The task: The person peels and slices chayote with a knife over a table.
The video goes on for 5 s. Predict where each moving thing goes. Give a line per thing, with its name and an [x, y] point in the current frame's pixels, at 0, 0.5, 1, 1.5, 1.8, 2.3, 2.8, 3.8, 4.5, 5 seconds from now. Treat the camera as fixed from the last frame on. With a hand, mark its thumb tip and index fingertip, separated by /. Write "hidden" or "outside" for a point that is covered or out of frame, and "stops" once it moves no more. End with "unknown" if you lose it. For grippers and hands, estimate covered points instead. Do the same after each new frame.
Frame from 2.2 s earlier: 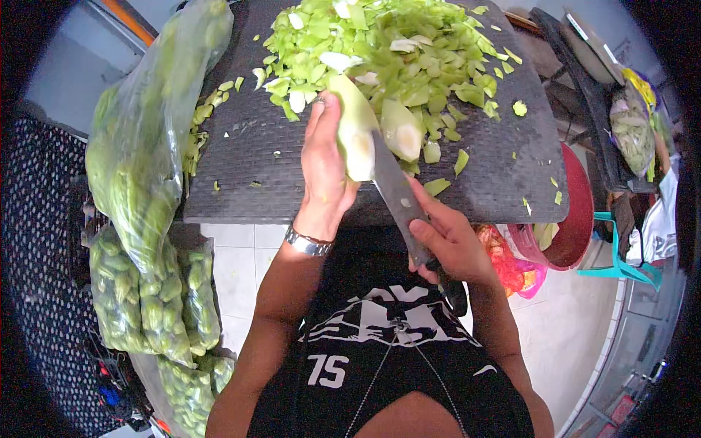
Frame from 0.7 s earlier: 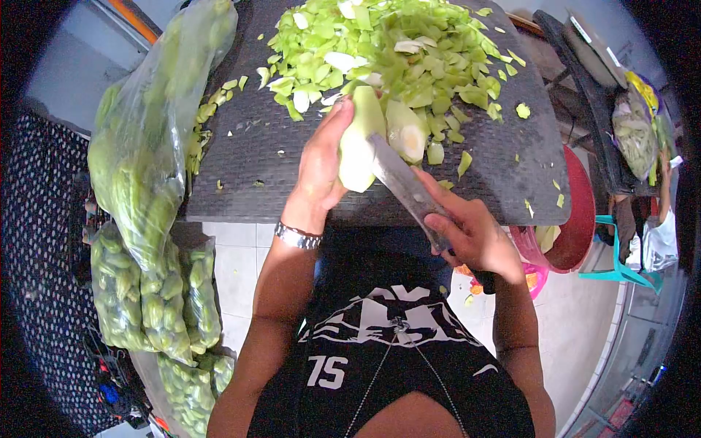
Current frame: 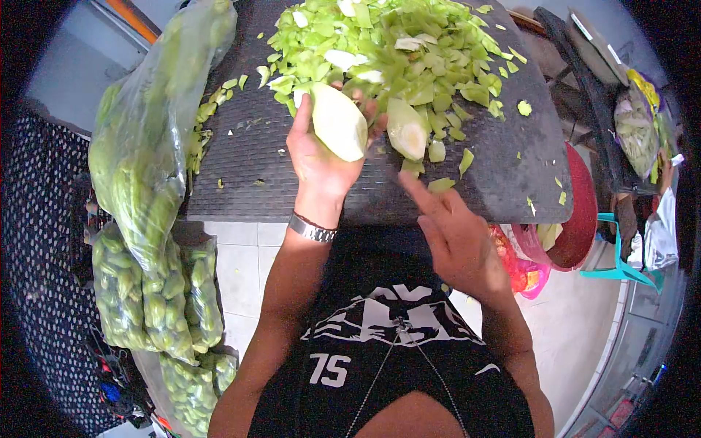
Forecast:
kitchen knife with black handle: [407, 188] [399, 190] [399, 188] [391, 193] [395, 203] [403, 210] [403, 208] [389, 198] [440, 161] [553, 188]
peeled chayote half: [337, 122] [332, 117] [339, 117] [346, 129] [350, 134] [331, 129] [328, 126] [327, 142] [326, 126] [546, 160]
left hand: [305, 94]/[338, 84] [292, 97]/[320, 84] [294, 96]/[325, 77] [295, 110]/[331, 87] [314, 103]/[344, 100] [283, 105]/[326, 95] [276, 103]/[327, 86] [278, 132]/[328, 108] [308, 103]/[327, 99] [427, 125]/[385, 112]
right hand: [433, 221]/[410, 171] [443, 226]/[398, 190] [442, 227]/[398, 185] [428, 223]/[391, 190] [406, 235]/[414, 183] [410, 232]/[425, 222] [408, 233]/[427, 201] [395, 221]/[403, 198] [422, 169]/[434, 171] [560, 171]/[539, 161]

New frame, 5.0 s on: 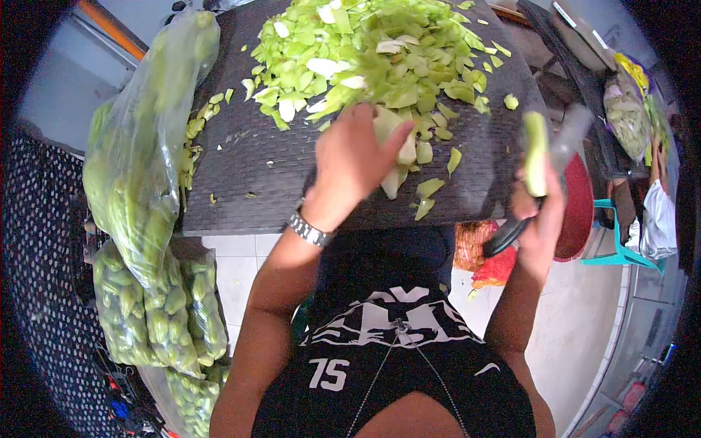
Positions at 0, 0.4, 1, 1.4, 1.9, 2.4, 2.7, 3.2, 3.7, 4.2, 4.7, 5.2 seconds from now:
kitchen knife with black handle: [543, 181] [546, 180] [443, 199] [408, 208] [405, 213] [409, 208] [400, 205] [399, 204] [399, 172] [379, 191] [375, 196] [382, 194]
peeled chayote half: [395, 134] [399, 140] [340, 119] [335, 121] [336, 119] [348, 122] [340, 125] [342, 127] [322, 125] [322, 129] [313, 143] [314, 147]
left hand: [410, 128]/[368, 118] [433, 138]/[405, 121] [303, 93]/[349, 81] [297, 97]/[330, 74] [293, 95]/[335, 73] [315, 91]/[358, 78] [301, 101]/[341, 78] [305, 104]/[343, 84] [283, 112]/[323, 92] [280, 108]/[321, 94] [252, 129]/[300, 108] [270, 116]/[304, 114]
right hand: [549, 163]/[527, 155] [559, 161]/[523, 156] [442, 211]/[450, 162] [412, 231]/[417, 173] [411, 229]/[409, 174] [421, 234]/[411, 180] [404, 230]/[403, 171] [405, 227]/[400, 172] [431, 219]/[408, 168] [432, 229]/[385, 192] [424, 230]/[378, 200] [435, 228]/[387, 199]

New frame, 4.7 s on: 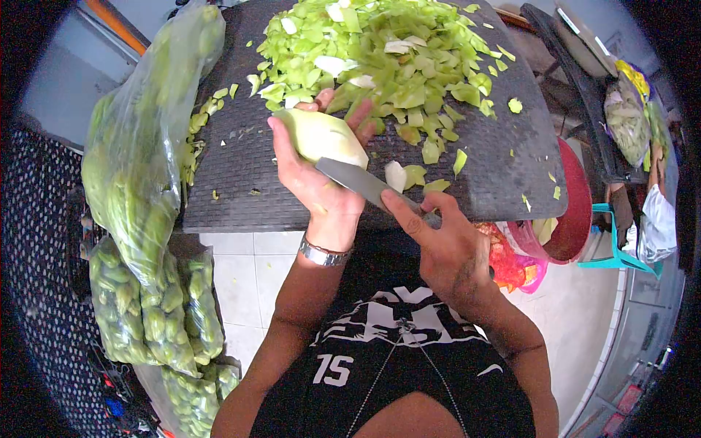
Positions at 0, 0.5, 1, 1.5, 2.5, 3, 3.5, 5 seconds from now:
kitchen knife with black handle: [386, 195] [392, 193] [386, 194] [372, 180] [453, 180] [443, 199] [425, 65] [241, 32]
peeled chayote half: [324, 139] [325, 143] [318, 143] [328, 150] [322, 122] [608, 200] hidden hidden
pile of green chayote peels: [375, 57] [375, 57] [375, 57] [375, 57] [375, 57] [375, 57] [375, 57] [365, 43]
left hand: [264, 123]/[312, 104] [281, 111]/[316, 110] [257, 132]/[306, 109] [273, 137]/[329, 113] [303, 105]/[315, 98] [601, 88]/[595, 89] [415, 139]/[406, 120] [274, 58]/[269, 72]
right hand: [433, 229]/[389, 199] [443, 228]/[397, 198] [428, 233]/[388, 199] [411, 225]/[376, 184] [452, 183]/[456, 151] [440, 202]/[444, 178] [436, 179]/[480, 136] [425, 189]/[402, 175]

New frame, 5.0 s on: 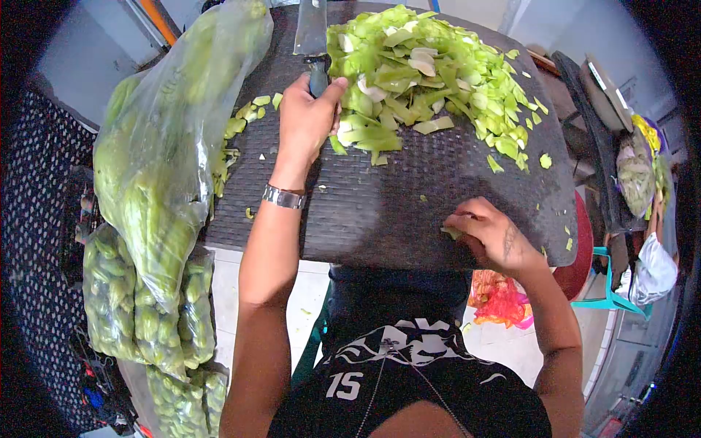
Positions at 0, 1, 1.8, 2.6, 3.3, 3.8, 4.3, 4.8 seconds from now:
kitchen knife with black handle: [313, 42] [322, 45] [436, 74] [479, 116] [479, 116] [475, 120] [473, 123] [513, 96]
left hand: [345, 81]/[336, 94] [348, 87]/[338, 102] [415, 120]/[415, 111] [203, 89]/[188, 82] [211, 85]/[208, 57] [225, 92]/[214, 80] [211, 109]/[198, 105] [224, 15]/[218, 28]
right hand: [468, 238]/[451, 224] [504, 250]/[495, 233] [411, 105]/[399, 103] [471, 119]/[462, 129] [467, 122]/[461, 133] [465, 127]/[459, 138] [461, 133]/[459, 144] [496, 119]/[494, 115]

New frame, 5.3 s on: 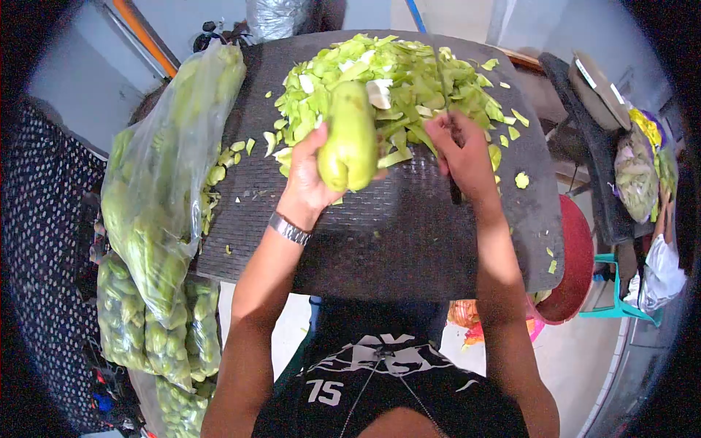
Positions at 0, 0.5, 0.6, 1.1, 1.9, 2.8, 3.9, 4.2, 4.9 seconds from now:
kitchen knife with black handle: [448, 115] [385, 170] [381, 171] [380, 182] [381, 164] [386, 155] [378, 163] [381, 162] [418, 124]
whole green chayote: [349, 136] [383, 160] [381, 160] [382, 164] [384, 162] [386, 167] [388, 174] [387, 175] [400, 191]
left hand: [318, 127]/[366, 115] [388, 194]/[379, 147] [391, 197]/[386, 150] [393, 196]/[393, 162] [398, 186]/[381, 156] [401, 192]/[386, 161] [398, 198]/[380, 160] [406, 208]/[393, 157] [417, 209]/[393, 169]
right hand: [425, 127]/[433, 132] [391, 190]/[404, 139] [388, 197]/[401, 139] [388, 199]/[396, 133] [396, 181]/[404, 137] [400, 176]/[403, 139] [393, 182]/[393, 156] [396, 177]/[394, 155] [426, 132]/[427, 146]

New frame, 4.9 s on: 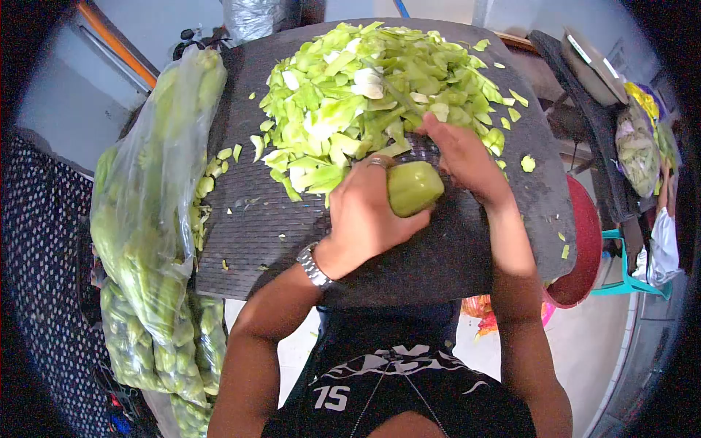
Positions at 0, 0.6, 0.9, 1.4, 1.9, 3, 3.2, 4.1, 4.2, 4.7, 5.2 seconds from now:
kitchen knife with black handle: [416, 112] [387, 133] [424, 125] [441, 115] [377, 172] [416, 140] [407, 143] [437, 117] [412, 119] [387, 176] [414, 151]
whole green chayote: [403, 187] [341, 151] [347, 142] [380, 166] [371, 155] [370, 160] [380, 165] [349, 147] [352, 153] [375, 157] [375, 165]
left hand: [423, 205]/[394, 164] [289, 124]/[330, 113] [269, 126]/[344, 106] [386, 181]/[377, 145] [364, 156]/[370, 140] [381, 206]/[380, 145] [384, 205]/[381, 138] [340, 149]/[362, 132] [356, 163]/[369, 136] [384, 189]/[359, 133] [388, 201]/[377, 153]
right hand: [426, 119]/[427, 135] [386, 163]/[386, 184] [399, 149]/[403, 171] [414, 130]/[413, 142] [380, 199]/[401, 110] [421, 159]/[446, 129] [412, 166]/[437, 135] [437, 122]/[442, 131] [420, 139]/[433, 138] [391, 200]/[418, 166] [420, 169]/[444, 156]

